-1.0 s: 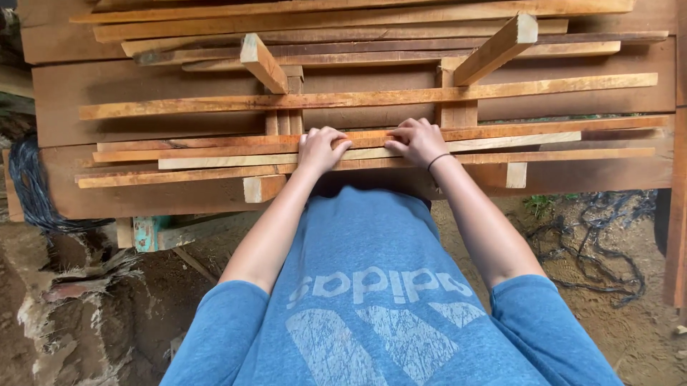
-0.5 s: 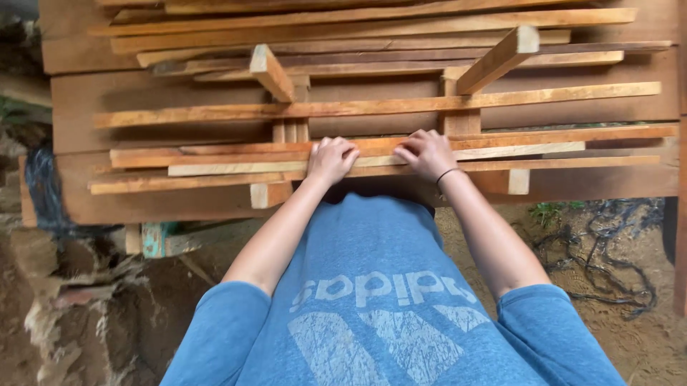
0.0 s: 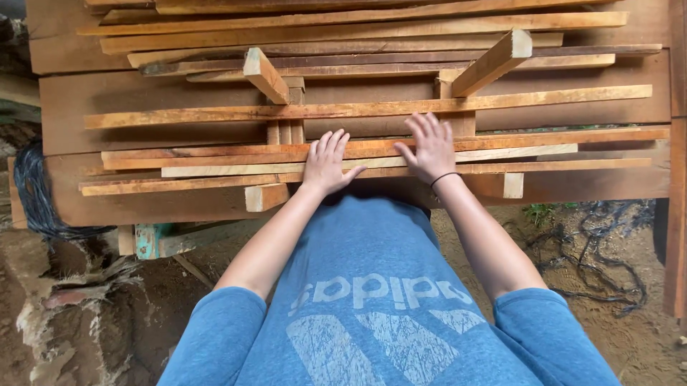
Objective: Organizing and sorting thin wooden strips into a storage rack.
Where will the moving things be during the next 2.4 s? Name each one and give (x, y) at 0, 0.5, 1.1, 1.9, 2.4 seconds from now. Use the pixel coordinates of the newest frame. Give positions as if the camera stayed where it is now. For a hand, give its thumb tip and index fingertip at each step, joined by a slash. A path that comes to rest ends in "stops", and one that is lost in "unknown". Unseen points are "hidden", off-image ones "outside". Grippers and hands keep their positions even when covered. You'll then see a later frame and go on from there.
long golden-brown wooden strip: (370, 109) (370, 109) (370, 129) (366, 166) (369, 151)
left hand: (363, 169)/(346, 135) (356, 125)/(347, 119) (355, 135)/(340, 130) (348, 182)/(336, 166) (346, 162)/(341, 148)
right hand: (395, 144)/(406, 120) (403, 125)/(418, 133) (388, 133)/(406, 128) (402, 176)/(409, 158) (410, 156)/(411, 142)

